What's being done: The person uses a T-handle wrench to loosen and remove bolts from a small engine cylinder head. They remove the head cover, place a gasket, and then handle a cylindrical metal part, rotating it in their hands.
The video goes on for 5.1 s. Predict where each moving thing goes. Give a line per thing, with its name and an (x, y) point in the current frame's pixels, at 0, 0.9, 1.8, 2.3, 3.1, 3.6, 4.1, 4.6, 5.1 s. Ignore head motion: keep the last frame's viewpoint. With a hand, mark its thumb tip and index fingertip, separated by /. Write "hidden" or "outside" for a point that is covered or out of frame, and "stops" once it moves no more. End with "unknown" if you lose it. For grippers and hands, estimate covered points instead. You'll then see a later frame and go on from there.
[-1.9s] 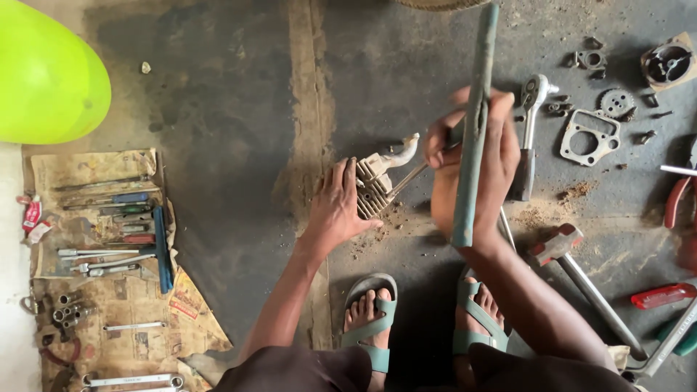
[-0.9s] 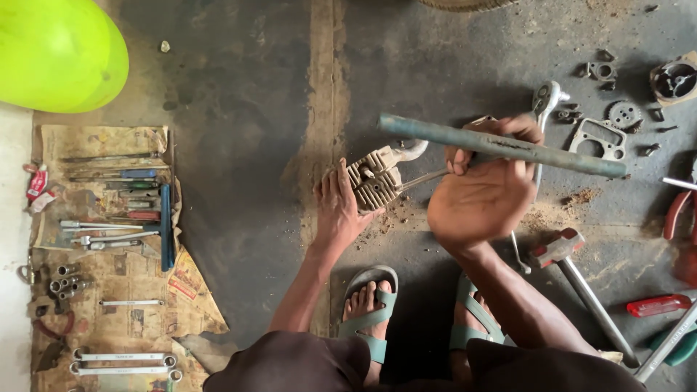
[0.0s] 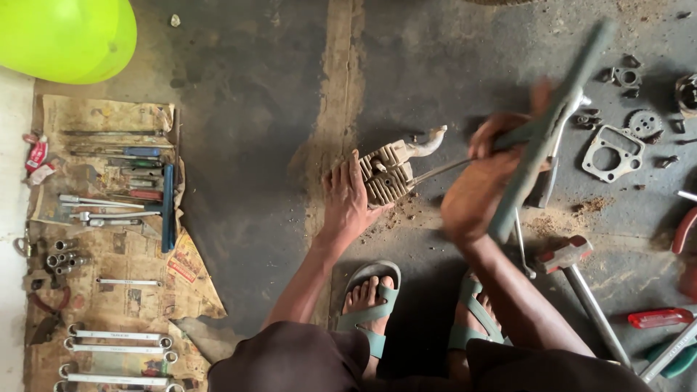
T-handle wrench with teal grip: (512, 138) (513, 141) (505, 133) (541, 159) (469, 177) (436, 176) (479, 135) (471, 117) (426, 157)
engine cylinder head with intake pipe: (384, 169) (384, 172) (385, 172) (385, 171) (387, 170) (386, 167) (394, 157) (400, 139) (403, 143)
finned side cover with yellow gasket: (390, 185) (390, 188) (391, 187) (391, 186) (393, 185) (392, 183) (402, 171) (407, 150) (409, 159)
left hand: (392, 210)/(352, 154) (392, 209)/(352, 155) (392, 209)/(353, 156) (392, 208)/(353, 155) (394, 209)/(355, 153) (393, 208)/(355, 152) (407, 186)/(368, 148) (416, 165)/(377, 121) (413, 183)/(384, 122)
right hand: (562, 140)/(564, 93) (543, 121)/(482, 127) (514, 141)/(504, 131) (553, 173)/(536, 121) (514, 185)/(453, 148) (471, 169)/(422, 183) (484, 119)/(505, 105) (479, 75)/(504, 68) (454, 163)/(446, 149)

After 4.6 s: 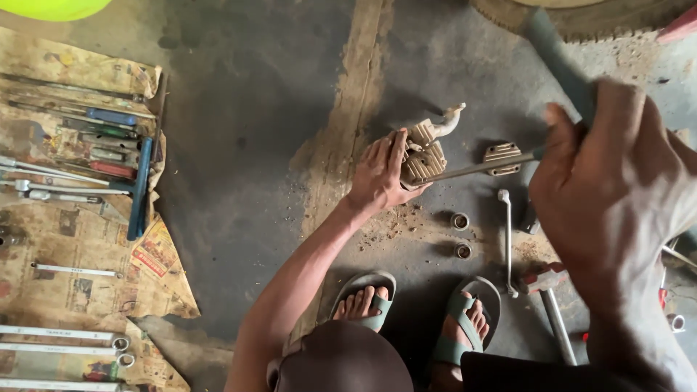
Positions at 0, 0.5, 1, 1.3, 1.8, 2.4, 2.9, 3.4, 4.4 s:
T-handle wrench with teal grip: (550, 152) (512, 186) (530, 156) (515, 159) (518, 152) (530, 138) (523, 163) (559, 145) (631, 173)
finned side cover with yellow gasket: (425, 164) (425, 174) (425, 170) (425, 170) (423, 168) (425, 167) (423, 166) (423, 164) (413, 176)
left hand: (429, 180)/(401, 130) (423, 198)/(407, 132) (423, 190)/(405, 129) (422, 191)/(409, 128) (420, 188)/(406, 127) (419, 187)/(407, 124) (419, 189)/(405, 125) (421, 189)/(404, 123) (399, 197)/(397, 185)
right hand: (571, 113)/(598, 111) (565, 205)/(538, 184) (584, 145)/(553, 139) (541, 146)/(540, 146) (545, 155)/(533, 149) (539, 147)/(539, 133) (558, 122)/(519, 129) (598, 144)/(567, 138) (656, 164)/(623, 138)

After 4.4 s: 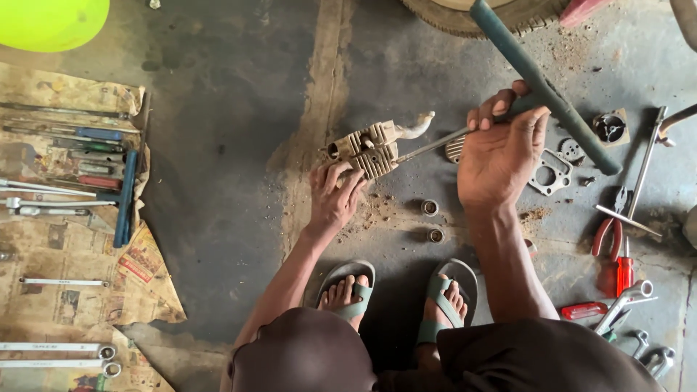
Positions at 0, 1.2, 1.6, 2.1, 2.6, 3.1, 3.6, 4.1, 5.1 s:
T-handle wrench with teal grip: (512, 109) (492, 112) (549, 124) (529, 226) (525, 249) (504, 221) (497, 214) stops
left hand: (365, 183)/(361, 170) (340, 183)/(347, 176) (352, 182)/(356, 174) (370, 194)/(352, 164) (376, 193)/(362, 158) (372, 188)/(359, 153) (368, 183)/(359, 155) (363, 181)/(356, 157) (357, 179)/(351, 157)
right hand: (541, 110)/(517, 95) (518, 101)/(492, 96) (579, 105)/(549, 97) (544, 205)/(532, 206) (524, 234)/(533, 244) (476, 199)/(484, 198) (398, 175)/(401, 164) stops

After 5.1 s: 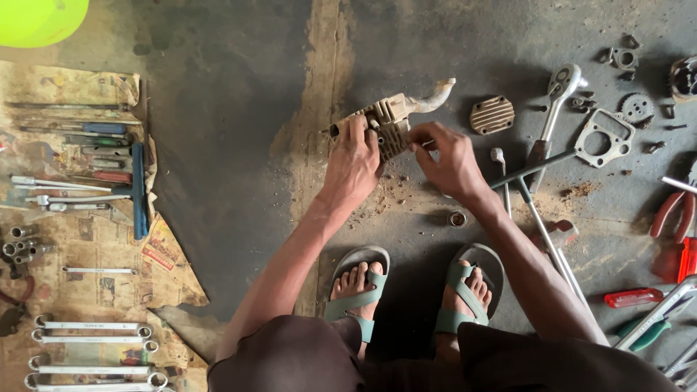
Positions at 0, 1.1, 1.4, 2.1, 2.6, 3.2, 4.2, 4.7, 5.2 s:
T-handle wrench with teal grip: (527, 197) (527, 197) (527, 197) (527, 197) (527, 197) (588, 205) (523, 214) (481, 206) (450, 210)
engine cylinder head with intake pipe: (377, 125) (376, 126) (376, 127) (376, 129) (365, 124) (360, 132) (369, 144) (363, 139) (364, 137)
finned side cover with yellow gasket: (390, 139) (389, 140) (389, 141) (385, 145) (370, 143) (372, 151) (364, 162) (350, 155) (348, 151)
short steel bolt: (409, 143) (401, 143) (405, 143) (418, 198) (412, 210) stops
left hand: (371, 154)/(363, 130) (374, 156)/(363, 131) (377, 154)/(363, 133) (383, 168)/(366, 137) (408, 217)/(411, 208) (390, 177)/(366, 146) (376, 181)/(363, 143) (370, 179)/(352, 137) (372, 174)/(352, 137)
right hand: (415, 146)/(413, 137) (403, 146)/(409, 147) (409, 148)/(407, 139) (424, 193)/(421, 189) (456, 192)/(457, 178) (569, 226)/(571, 217) (500, 226)/(486, 214) (466, 219)/(452, 215) (437, 226)/(429, 236)

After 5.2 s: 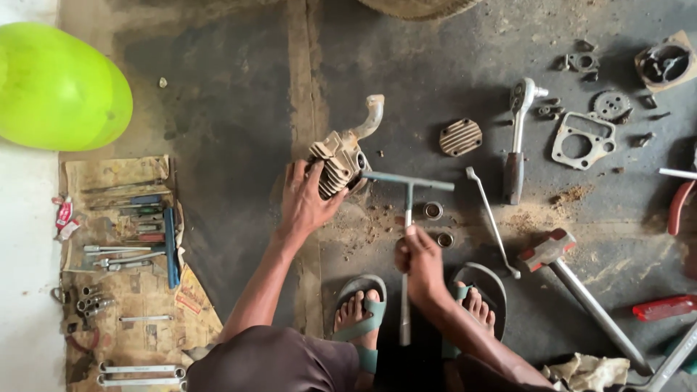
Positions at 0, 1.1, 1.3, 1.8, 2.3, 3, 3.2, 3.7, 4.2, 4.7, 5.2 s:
T-handle wrench with teal grip: (408, 212) (421, 194) (410, 188) (438, 187) (416, 197) (449, 196) (483, 197) (568, 216) (566, 223) (557, 210) (557, 210)
engine cylinder head with intake pipe: (342, 161) (339, 161) (338, 161) (337, 161) (340, 162) (345, 165) (360, 164) stops
finned side cover with yellow gasket: (331, 175) (321, 164) (319, 163) (319, 164) (321, 165) (319, 162) (345, 167) (331, 189) (350, 224) (353, 231) (389, 244)
left hand: (344, 190)/(321, 161) (341, 175)/(313, 156) (337, 176)/(311, 155) (339, 176)/(314, 159) (340, 175)/(316, 158) (321, 173)/(313, 162) (347, 178)/(340, 164) (322, 194)/(337, 189) (332, 223)/(355, 217) (338, 230)/(362, 223) (379, 254)/(373, 247)
right hand: (410, 232)/(404, 242) (425, 209)/(415, 203) (403, 212)/(392, 213) (426, 206)/(418, 194) (420, 211)/(410, 204) (446, 217)/(436, 204) (477, 216)/(465, 207) (561, 233)/(552, 229) (558, 252)/(562, 249) (472, 242)/(474, 222) (383, 269)/(398, 230)

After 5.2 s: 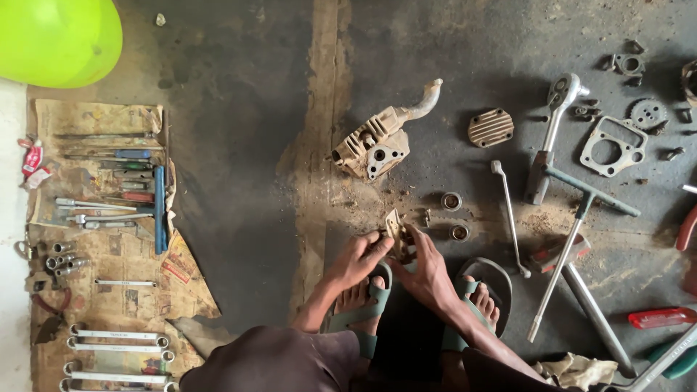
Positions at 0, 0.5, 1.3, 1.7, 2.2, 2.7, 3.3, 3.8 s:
engine cylinder head with intake pipe: (372, 146) (377, 145) (373, 203) (361, 220) (345, 216) (349, 224) stops
finned side cover with yellow gasket: (396, 236) (412, 253) stops
left hand: (384, 246)/(376, 236) (399, 180)/(366, 113) (343, 195)/(356, 191) (341, 222)/(342, 197) (345, 224)/(330, 188) (347, 227)/(337, 195) (344, 225)/(339, 200) (346, 224)/(341, 214)
right hand: (390, 263)/(408, 223) (416, 277)/(433, 237) (439, 275)/(446, 247) (414, 284)/(418, 258) (383, 223)/(380, 204) (372, 214)/(364, 201) (369, 211)/(363, 200) (373, 207)/(361, 201)

